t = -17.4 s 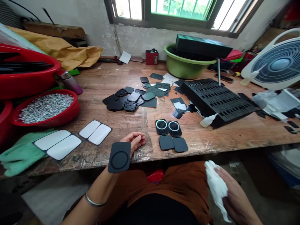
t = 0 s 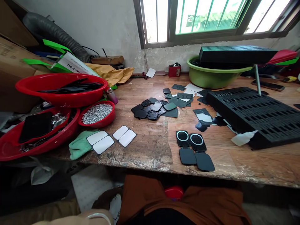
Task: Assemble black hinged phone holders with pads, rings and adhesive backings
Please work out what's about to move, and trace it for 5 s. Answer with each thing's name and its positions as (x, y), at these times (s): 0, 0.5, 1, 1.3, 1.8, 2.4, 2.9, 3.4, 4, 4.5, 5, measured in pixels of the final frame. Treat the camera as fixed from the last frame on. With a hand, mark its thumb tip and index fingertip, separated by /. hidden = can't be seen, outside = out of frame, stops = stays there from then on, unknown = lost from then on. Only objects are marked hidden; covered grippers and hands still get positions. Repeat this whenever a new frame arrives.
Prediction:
black hinged phone holder: (185, 148) (185, 148) (185, 148) (184, 144) (165, 147) (163, 147) (163, 146) (163, 144) (164, 141) (159, 147) (159, 147)
black hinged phone holder: (201, 152) (201, 152) (201, 152) (201, 152) (199, 152) (185, 152) (184, 151) (184, 150) (180, 147) (176, 151) (176, 151)
black adhesive pad sheet: (202, 113) (202, 113) (202, 113) (202, 113) (202, 113) (202, 113) (202, 113) (202, 113) (200, 107) (170, 125) (164, 128)
black pad with embossed ring: hidden hidden hidden hidden hidden hidden hidden hidden hidden (150, 155) (145, 160)
white backing paper scrap: (204, 117) (204, 117) (204, 117) (204, 117) (204, 117) (204, 117) (204, 117) (201, 129) (202, 132) stops

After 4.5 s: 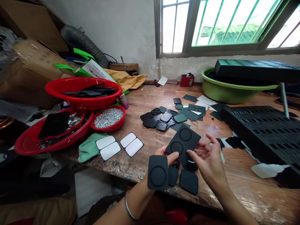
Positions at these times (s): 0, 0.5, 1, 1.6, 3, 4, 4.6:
black hinged phone holder: (173, 171) (173, 171) (173, 171) (173, 171) (163, 179) (165, 179) (166, 178)
black adhesive pad sheet: (183, 143) (177, 146) (172, 152) (155, 141) (152, 144) stops
black pad with embossed ring: hidden hidden hidden (199, 151) (177, 167) stops
black pad with embossed ring: (158, 173) (153, 178) (148, 173) (137, 156) (141, 181) (142, 181) (144, 183)
left hand: (181, 153)/(180, 147) (176, 157)/(178, 146) (170, 146)/(175, 151) (151, 138)/(148, 145) (171, 172)/(177, 170) (172, 173)/(177, 171) (170, 169)/(174, 170)
right hand: (190, 150)/(205, 135) (179, 147)/(175, 141) (178, 152)/(173, 150) (208, 153)/(212, 152) (183, 161)/(188, 167) (183, 161)/(186, 166) (183, 163)/(188, 167)

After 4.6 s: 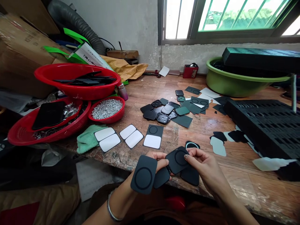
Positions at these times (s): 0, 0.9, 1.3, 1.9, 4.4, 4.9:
black hinged phone holder: (191, 169) (191, 169) (191, 169) (191, 169) (188, 162) (190, 162)
black pad with embossed ring: (144, 174) (143, 176) (144, 178) (144, 179) (35, 64) hidden
left hand: (171, 161)/(175, 162) (172, 164)/(176, 158) (174, 168)/(180, 163) (175, 168)/(180, 163) (66, 58)/(55, 55) (154, 147)/(153, 138)
right hand: (185, 156)/(190, 160) (192, 160)/(196, 168) (190, 158)/(193, 165) (189, 158)/(193, 163) (190, 155)/(191, 156) (191, 153)/(191, 152)

